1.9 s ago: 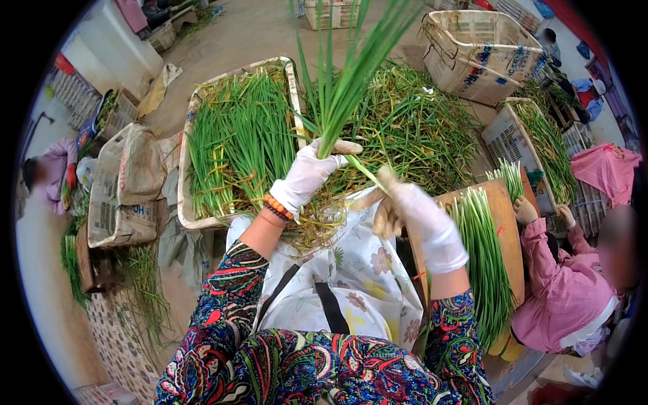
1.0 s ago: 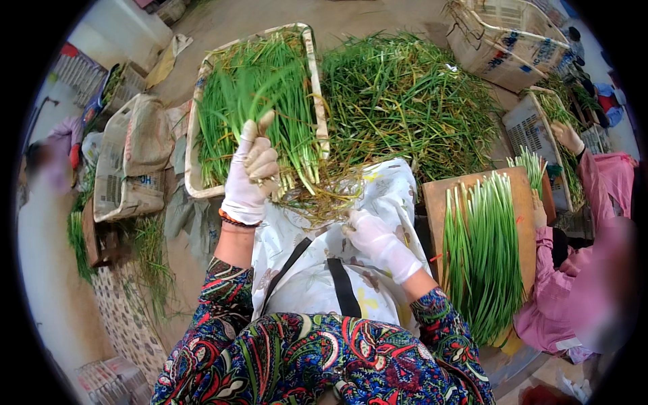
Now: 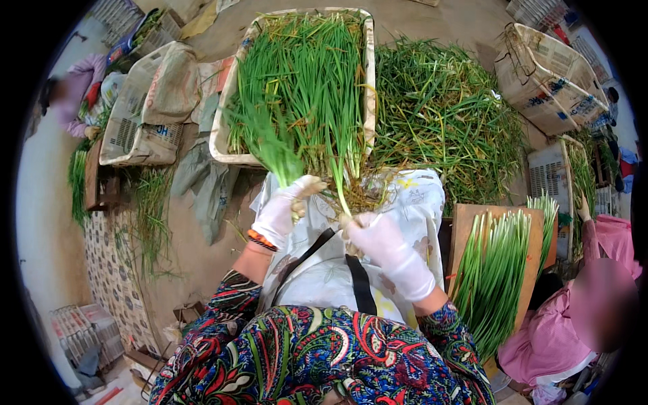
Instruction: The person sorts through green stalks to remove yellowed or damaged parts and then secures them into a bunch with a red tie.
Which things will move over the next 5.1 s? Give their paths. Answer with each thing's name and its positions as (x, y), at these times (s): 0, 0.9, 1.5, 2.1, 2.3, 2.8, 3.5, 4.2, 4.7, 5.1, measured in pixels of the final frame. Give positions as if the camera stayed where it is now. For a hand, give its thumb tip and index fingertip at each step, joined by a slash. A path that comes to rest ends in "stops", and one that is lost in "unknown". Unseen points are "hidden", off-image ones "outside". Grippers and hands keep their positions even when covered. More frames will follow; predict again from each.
handful of green stalks: (275, 150) (330, 148) (301, 164) (264, 128) (281, 155) (318, 145) (293, 122) (310, 139) (300, 121) (277, 131)
single green stalk: hidden hidden hidden (353, 132) (356, 171) (340, 188) (332, 167) (340, 186) (337, 165) hidden
left hand: (304, 177)/(314, 181) (335, 194)/(351, 198) (307, 200)/(322, 203) (277, 178)/(296, 168) (306, 188)/(317, 182) (345, 180)/(350, 178) (326, 147)/(330, 146) (341, 173)/(346, 175) (331, 145)/(334, 149) (307, 153)/(318, 157)
right hand: (340, 220)/(349, 235) (343, 223)/(337, 243) (333, 197)/(327, 208) (359, 167)/(361, 174) (359, 221)/(361, 232) (344, 222)/(346, 229) (439, 182)/(428, 193) (354, 194)/(349, 198) (434, 187)/(432, 186) (383, 196)/(364, 211)

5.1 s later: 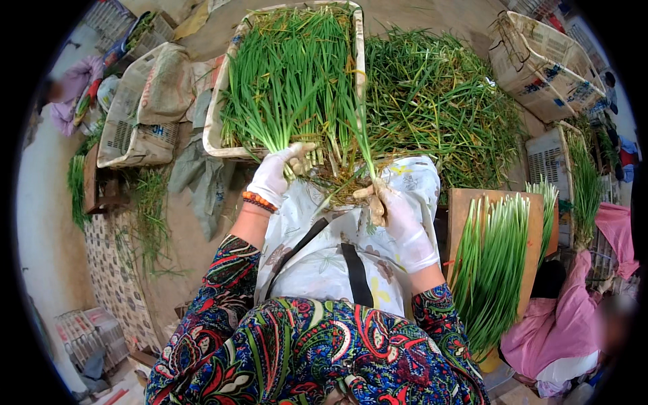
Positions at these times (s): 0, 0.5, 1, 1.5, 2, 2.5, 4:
handful of green stalks: (271, 119) (317, 120) (307, 113) (298, 123) (284, 151) (221, 106) (282, 137)
single green stalk: (362, 142) (349, 167) (335, 165) (371, 154) hidden hidden hidden
left hand: (301, 141)/(313, 144) (353, 162)/(358, 159) (333, 145)/(337, 146) (303, 153)/(317, 157) (299, 191)/(312, 192) (254, 145)/(275, 132) (322, 166)/(325, 161)
right hand: (378, 181)/(359, 197) (357, 194)/(358, 197) (426, 161)/(418, 159) (358, 192)/(348, 212) (323, 207)/(334, 209) (335, 207)/(324, 188) (340, 185)/(340, 189)

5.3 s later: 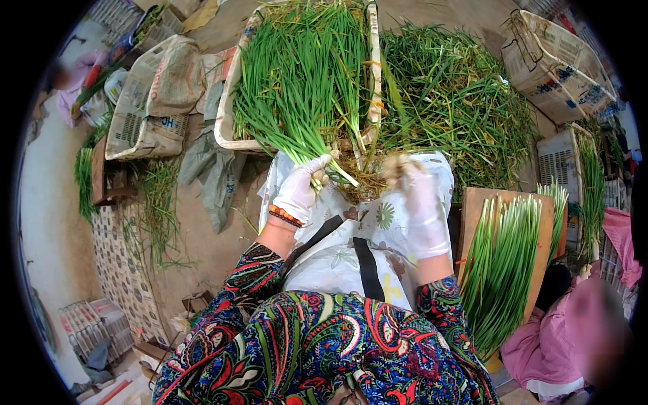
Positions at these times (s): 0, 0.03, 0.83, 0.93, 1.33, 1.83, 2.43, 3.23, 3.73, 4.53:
handful of green stalks: (294, 130) (293, 130) (287, 152) (283, 155) (306, 164) (296, 138) (303, 148) (285, 108) (273, 157) (329, 107)
yellowed leaf: (398, 106) (410, 96) hidden hidden hidden hidden hidden hidden hidden hidden
left hand: (329, 157)/(332, 152) (330, 156)/(333, 152) (304, 190)/(316, 183) (299, 196)/(313, 188) (295, 223)/(297, 219) (281, 206)/(282, 198) (268, 209)/(271, 200) (245, 194)/(249, 191) (197, 179)/(215, 150) (213, 170)/(225, 142)
right hand: (395, 159)/(385, 163) (401, 158)/(395, 163) (329, 207)/(340, 194) (330, 198)/(345, 169) (405, 112)/(392, 114) (353, 134)/(368, 95) (442, 88)/(425, 102) (296, 133)/(296, 105) (315, 151)/(292, 124) (227, 168)/(167, 127)

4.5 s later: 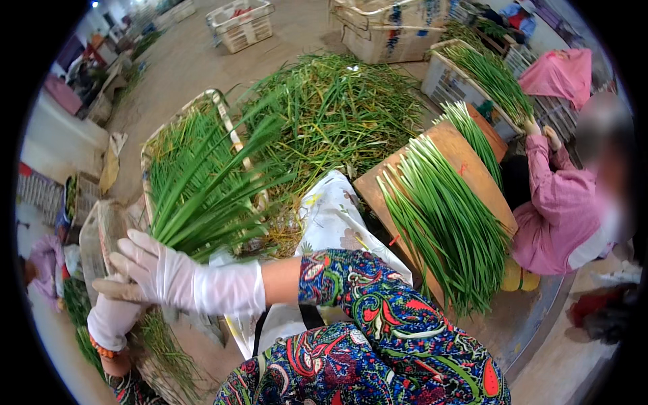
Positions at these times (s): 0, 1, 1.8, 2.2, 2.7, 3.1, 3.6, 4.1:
handful of green stalks: (197, 208) (450, 213) hidden hidden hidden hidden hidden hidden
large bundle of trimmed green stalks: (446, 218) (446, 218) (456, 217) (460, 213) (449, 212) (459, 216) stops
red tie: (395, 240) (395, 240) (395, 240) (395, 240) (475, 172) (461, 178) (458, 180) (454, 180)
left hand: (154, 282)/(153, 263) (380, 207)/(413, 195) (442, 194)/(465, 178) (438, 199)/(463, 178) (449, 198)/(458, 184) (434, 202)/(452, 180) (401, 218)/(422, 217) (391, 234)/(399, 232)
right hand: (146, 274)/(108, 263) (448, 244)/(455, 238) (448, 199)/(457, 183) (467, 166)/(478, 179) (470, 176)/(470, 182) (458, 179)/(462, 180) stops

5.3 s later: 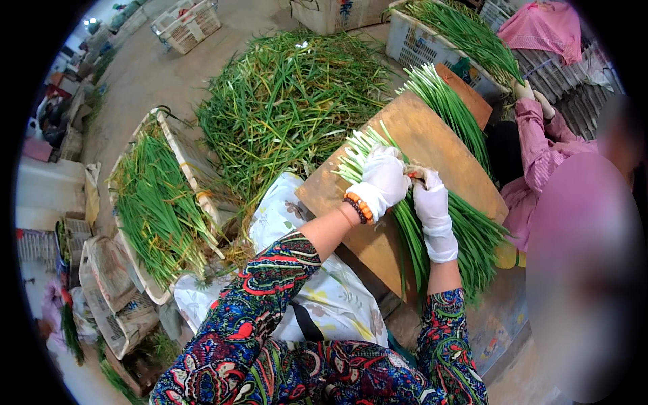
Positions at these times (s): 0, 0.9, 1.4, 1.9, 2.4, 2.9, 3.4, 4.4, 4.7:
large bundle of trimmed green stalks: (420, 208) (423, 198) (418, 199) (424, 201) (422, 204) (404, 223) (509, 114) (415, 191) (422, 189)
red tie: (411, 174) (388, 202) (380, 211) (387, 200) (372, 227) hidden hidden (371, 206) (377, 196)
left hand: (409, 180)/(402, 171) (412, 198)/(409, 185) (402, 204)/(398, 197) (407, 202)/(405, 198) (406, 220)/(406, 211) (445, 224)/(414, 215) (440, 87)/(463, 86) (290, 149)/(298, 146) (324, 153)/(344, 156)
right hand: (417, 179)/(413, 171) (424, 172)/(422, 171) (418, 174)/(416, 172) (399, 220)/(394, 225) (405, 201)/(394, 189) (363, 232)/(352, 225) (455, 151)/(448, 141) (396, 223)/(404, 228) (398, 207)/(393, 215)

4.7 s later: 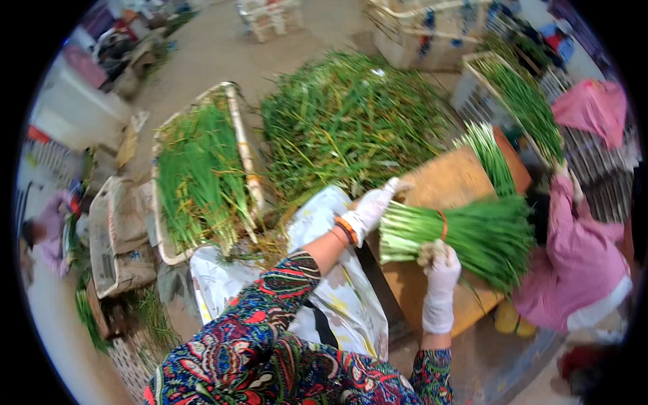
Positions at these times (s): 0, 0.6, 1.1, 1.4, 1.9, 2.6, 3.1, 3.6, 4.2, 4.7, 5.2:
large bundle of trimmed green stalks: (464, 235) (457, 229) (460, 228) (463, 227) (478, 226) (471, 232) (464, 237) (464, 245) (467, 255) (449, 238) (296, 173)
red tie: (444, 225) (442, 217) (441, 216) (440, 217) (459, 217) (444, 229) (436, 246) (433, 253) (432, 243) (406, 257) (280, 261)
left hand: (390, 177)/(404, 186) (377, 203)/(375, 205) (384, 232)/(387, 227) (386, 231)/(383, 228) (429, 251)/(448, 200) (437, 243)/(438, 202) (427, 248)/(438, 204) (428, 252)/(440, 210) (423, 250)/(442, 203) (387, 258)/(396, 223) (261, 205)/(284, 199)
right hand: (438, 245)/(432, 251) (460, 221)/(446, 233) (458, 219)/(443, 231) (464, 222)/(451, 233) (473, 213)/(465, 208) (462, 241)/(453, 256) (442, 254)/(434, 270) (422, 273)/(418, 282) (431, 264)/(424, 266) (413, 262)/(420, 251) (361, 226)/(365, 214)

